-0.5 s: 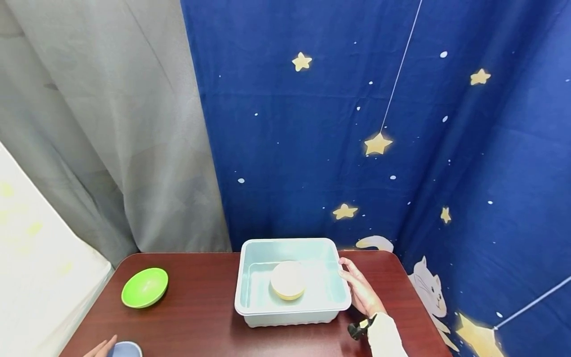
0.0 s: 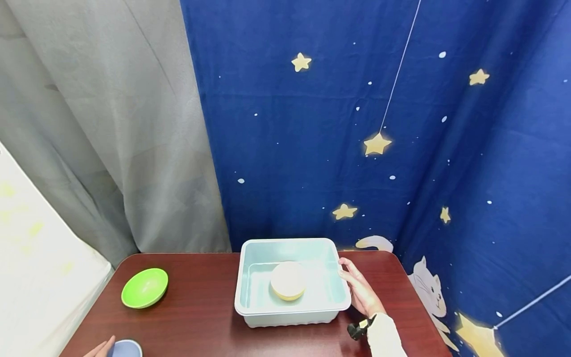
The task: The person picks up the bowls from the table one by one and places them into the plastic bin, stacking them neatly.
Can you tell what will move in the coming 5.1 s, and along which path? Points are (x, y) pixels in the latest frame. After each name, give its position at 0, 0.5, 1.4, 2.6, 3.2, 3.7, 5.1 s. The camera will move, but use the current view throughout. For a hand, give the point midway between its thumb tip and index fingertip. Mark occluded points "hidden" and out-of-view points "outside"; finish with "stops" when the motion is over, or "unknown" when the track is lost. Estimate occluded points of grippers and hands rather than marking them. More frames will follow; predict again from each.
light blue bowl: (126, 349) (124, 348) (155, 307) (206, 264) (234, 247) (255, 237) (297, 247)

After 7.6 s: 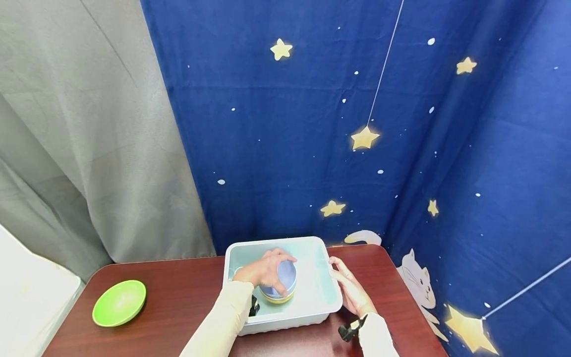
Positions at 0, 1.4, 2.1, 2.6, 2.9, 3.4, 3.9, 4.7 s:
left hand: (287, 281) (238, 248) (169, 248) (140, 263) (132, 274) (131, 282) (129, 291) (130, 286)

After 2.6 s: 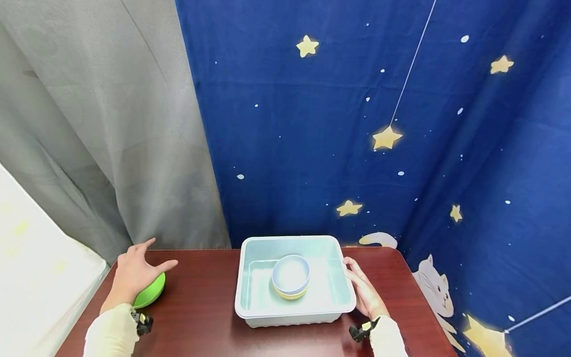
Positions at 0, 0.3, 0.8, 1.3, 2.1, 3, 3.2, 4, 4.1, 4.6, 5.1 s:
green bowl: (145, 288) (145, 288) (145, 288) (145, 286) (148, 283) (173, 262) (181, 256) (213, 239) (217, 237) (241, 229) (274, 232)
left hand: (160, 252) (152, 261) (151, 269) (149, 277) (149, 272) (176, 255) (183, 251) (215, 236) (218, 234) (240, 228) (273, 230)

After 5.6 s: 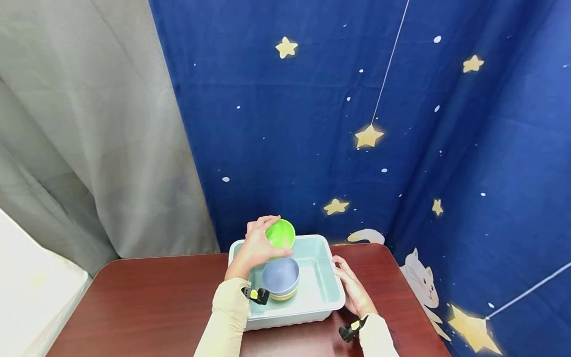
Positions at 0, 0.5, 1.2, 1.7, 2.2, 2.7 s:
green bowl: (279, 236) (283, 242) (286, 255) (286, 261) (283, 269) hidden
left hand: (281, 236) (286, 243) (290, 257) (289, 262) (286, 270) unknown

